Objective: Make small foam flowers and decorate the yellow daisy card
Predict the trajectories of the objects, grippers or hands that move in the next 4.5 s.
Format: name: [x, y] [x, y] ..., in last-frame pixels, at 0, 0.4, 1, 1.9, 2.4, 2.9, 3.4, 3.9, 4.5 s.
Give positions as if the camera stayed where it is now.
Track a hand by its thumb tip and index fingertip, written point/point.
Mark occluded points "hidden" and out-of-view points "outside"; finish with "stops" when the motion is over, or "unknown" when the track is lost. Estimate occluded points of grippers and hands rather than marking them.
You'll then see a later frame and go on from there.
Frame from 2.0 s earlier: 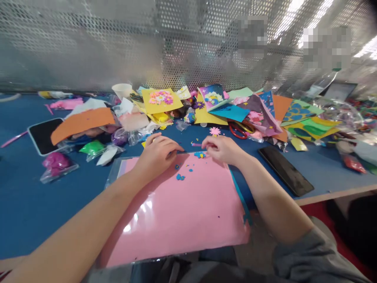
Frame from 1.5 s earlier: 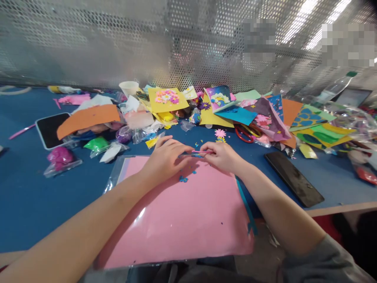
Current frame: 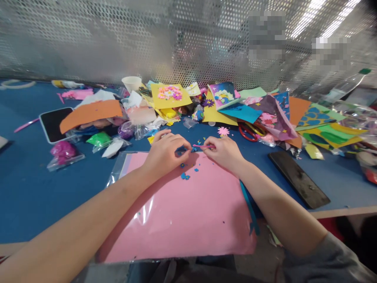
pink plastic sculpting tool: [203, 146] [206, 154] [206, 160] [207, 169] [208, 163] [212, 152] [209, 151] [212, 153] [197, 133]
left hand: [188, 149]/[189, 152] [192, 151]/[193, 154] [192, 146]/[194, 154] [190, 143]/[192, 153] [191, 146]/[193, 155] [196, 170]/[194, 169] [194, 169]/[191, 169] [195, 158]/[189, 160] [188, 151]/[188, 151]
right hand: [204, 147]/[204, 148] [201, 152]/[193, 151] [205, 162]/[196, 161] [202, 166]/[194, 170] [201, 161]/[194, 164] [193, 153]/[198, 170] [190, 154]/[196, 169] [191, 158]/[190, 158] [193, 156]/[190, 148]

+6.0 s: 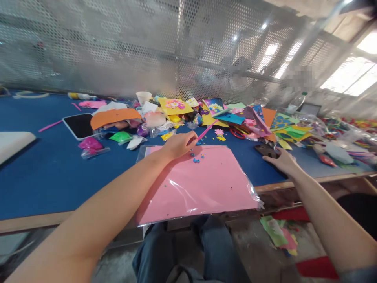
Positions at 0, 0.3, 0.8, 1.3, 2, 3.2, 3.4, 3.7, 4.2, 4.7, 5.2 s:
pink plastic sculpting tool: [202, 135] [203, 134] [216, 138] [214, 140] [211, 142] [215, 139] [214, 138] [214, 139] [211, 139] [211, 141] [216, 146]
left hand: [196, 141]/[195, 141] [197, 140]/[195, 142] [195, 145]/[200, 147] [198, 151]/[199, 156] [198, 152]/[200, 158] [197, 150]/[205, 154] [199, 152]/[203, 155] [201, 153]/[202, 155] [200, 145]/[197, 147] [188, 139]/[194, 142] [193, 140]/[191, 142]
right hand: [262, 155]/[272, 148] [219, 145]/[217, 140] [211, 137]/[208, 144] [204, 148]/[204, 152] [203, 149]/[204, 154] [206, 141]/[205, 146] [206, 142]/[204, 145] [206, 142]/[204, 146] [205, 143]/[203, 146] [207, 142]/[201, 143] [208, 145]/[204, 148]

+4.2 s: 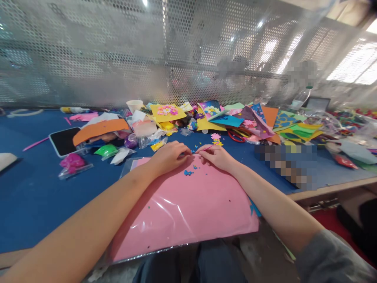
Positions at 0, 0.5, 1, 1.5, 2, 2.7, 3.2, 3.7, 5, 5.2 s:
pink plastic sculpting tool: [204, 149] [204, 150] [211, 156] [210, 160] [208, 162] [209, 157] [209, 153] [208, 156] [208, 166] [206, 169]
left hand: [192, 156]/[190, 157] [179, 150]/[187, 151] [185, 150]/[183, 151] [181, 163]/[182, 161] [188, 161]/[185, 163] [197, 167]/[189, 167] [191, 162]/[190, 168] [195, 158]/[194, 163] [186, 153]/[187, 151] [187, 153]/[188, 152]
right hand: [197, 153]/[196, 156] [199, 152]/[193, 153] [201, 155]/[197, 158] [197, 163]/[196, 162] [196, 165]/[194, 164] [198, 160]/[196, 159] [201, 156]/[198, 154] [196, 161]/[194, 157] [194, 171]/[193, 171] [193, 174]/[192, 175]

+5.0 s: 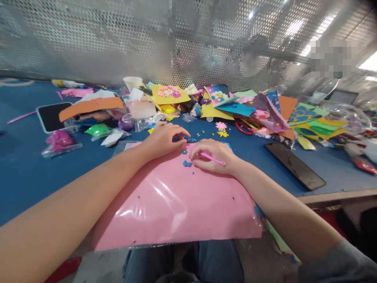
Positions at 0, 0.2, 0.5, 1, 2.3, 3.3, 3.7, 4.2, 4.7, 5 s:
pink plastic sculpting tool: [209, 156] [207, 160] [210, 153] [210, 150] [212, 149] [210, 145] [210, 145] [212, 144] [214, 144] [214, 141]
small blue foam clump: [187, 164] [186, 164] [189, 154] [193, 147] [194, 141] [197, 144] [197, 143] [198, 142] stops
left hand: [186, 140]/[187, 139] [187, 140]/[188, 139] [188, 136]/[187, 140] [190, 147]/[189, 149] [190, 141]/[189, 143] [195, 143]/[196, 149] [198, 142]/[194, 147] [198, 140]/[191, 143] [199, 140]/[193, 141] [199, 138]/[194, 143]
right hand: [193, 161]/[191, 161] [191, 164]/[190, 166] [193, 155]/[193, 155] [196, 150]/[194, 151] [202, 150]/[196, 149] [197, 147]/[197, 145] [199, 144]/[195, 144] [198, 144]/[195, 142] [197, 143]/[196, 142] [199, 140]/[196, 140]

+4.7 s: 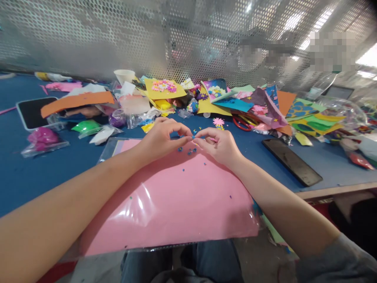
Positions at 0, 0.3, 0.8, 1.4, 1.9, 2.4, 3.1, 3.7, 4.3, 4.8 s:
pink plastic sculpting tool: [210, 141] [211, 138] [214, 138] [214, 134] [211, 136] [210, 140] [209, 142] [207, 147] [202, 154] [201, 154]
left hand: [195, 137]/[189, 138] [195, 135]/[190, 140] [196, 137]/[191, 137] [188, 135]/[186, 137] [190, 131]/[186, 135] [193, 135]/[193, 140] [192, 138]/[192, 140] [195, 137]/[191, 142] [195, 144]/[192, 147] [195, 145]/[192, 148]
right hand: [193, 140]/[192, 139] [195, 137]/[192, 137] [193, 137]/[191, 138] [202, 131]/[200, 134] [205, 136]/[201, 131] [194, 139]/[192, 140] [197, 141]/[193, 139] [196, 148]/[193, 146] [194, 154]/[192, 155] [193, 156]/[194, 157]

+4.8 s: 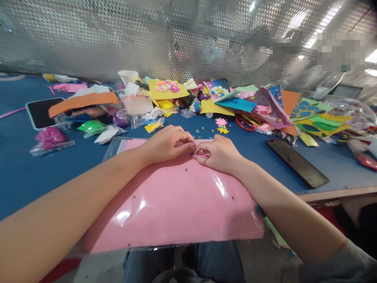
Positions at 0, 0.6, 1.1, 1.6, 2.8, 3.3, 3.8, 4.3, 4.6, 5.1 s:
pink plastic sculpting tool: [204, 154] [207, 147] [209, 151] [205, 157] [206, 147] [211, 145] [211, 149] [207, 159] [206, 159] [207, 147]
right hand: [196, 156]/[197, 157] [198, 145]/[195, 143] [199, 150]/[193, 151] [194, 161]/[193, 163] [196, 147]/[194, 146] [200, 142]/[195, 144] [192, 153]/[195, 154] [195, 162]/[193, 165] [191, 167]/[193, 164] [196, 148]/[193, 143]

